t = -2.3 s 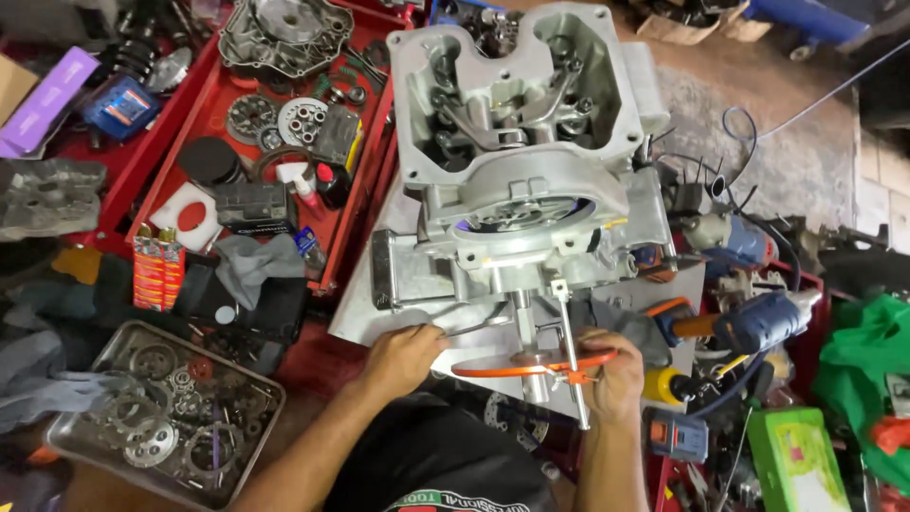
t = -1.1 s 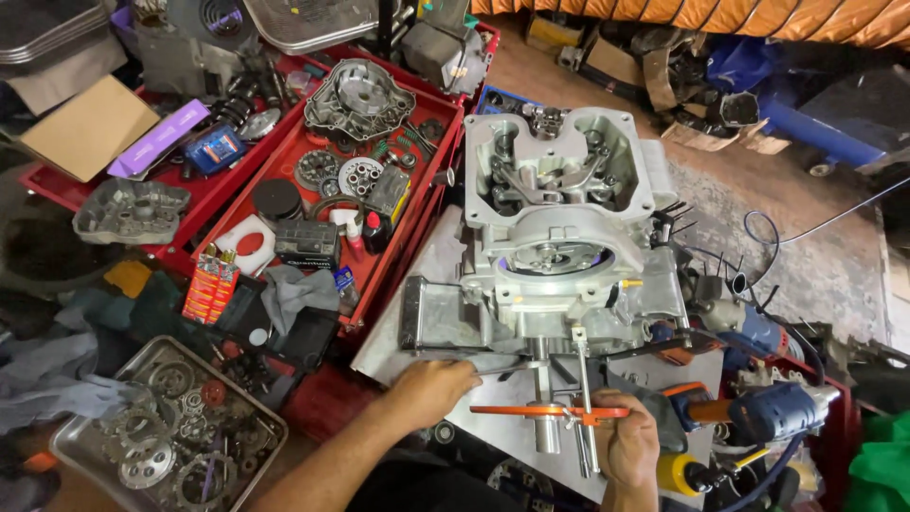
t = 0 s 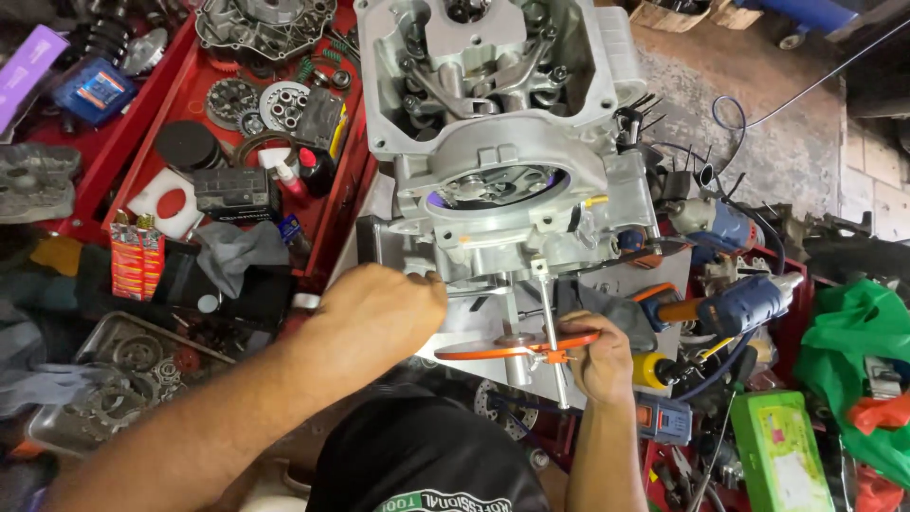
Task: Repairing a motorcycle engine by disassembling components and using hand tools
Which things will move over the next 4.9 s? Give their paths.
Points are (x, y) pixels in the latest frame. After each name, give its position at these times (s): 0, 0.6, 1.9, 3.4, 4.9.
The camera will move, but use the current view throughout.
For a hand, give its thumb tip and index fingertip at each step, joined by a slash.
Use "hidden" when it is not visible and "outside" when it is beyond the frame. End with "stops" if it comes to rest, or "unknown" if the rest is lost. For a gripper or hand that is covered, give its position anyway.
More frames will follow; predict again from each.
silver combination wrench: (458, 293) (374, 282) (447, 309) (372, 291) (435, 320)
left hand: (418, 298)/(428, 294) (457, 308)/(447, 320) (434, 326)/(433, 323) (451, 320)/(448, 330) (404, 341)/(416, 331)

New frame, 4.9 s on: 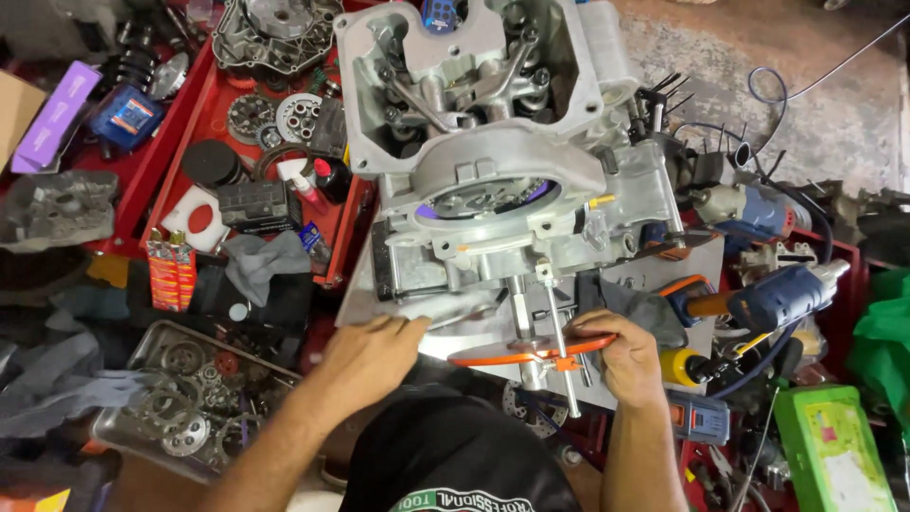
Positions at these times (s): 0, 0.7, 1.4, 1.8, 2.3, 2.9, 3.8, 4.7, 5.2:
silver combination wrench: (444, 320) (484, 310) (481, 309) (463, 322) (485, 298) (473, 302) (464, 320) (467, 309) (492, 310)
left hand: (413, 342)/(425, 332) (443, 328)/(450, 310) (467, 327)/(464, 320) (445, 344)/(438, 339) (445, 313)/(446, 314) (449, 318)/(439, 324) (418, 333)/(431, 315) (449, 323)/(427, 320) (466, 328)/(471, 334)
right hand: (621, 349)/(580, 334) (616, 343)/(579, 328) (634, 334)/(584, 324) (621, 351)/(585, 337) (617, 347)/(582, 331) (615, 334)/(576, 324) (619, 358)/(585, 341) (623, 324)/(588, 322) (629, 329)/(584, 321)

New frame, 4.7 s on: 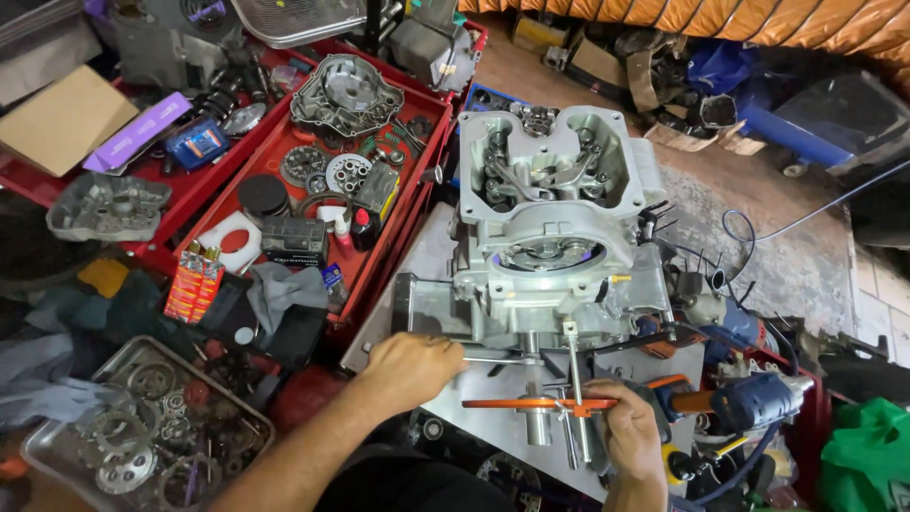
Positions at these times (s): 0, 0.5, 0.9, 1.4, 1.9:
silver combination wrench: (482, 360) (497, 371) (490, 378) (473, 377) (491, 352)
left hand: (464, 370)/(443, 364) (468, 385)/(474, 390) (469, 391)/(461, 393) (448, 386)/(445, 384) (449, 358)/(456, 356)

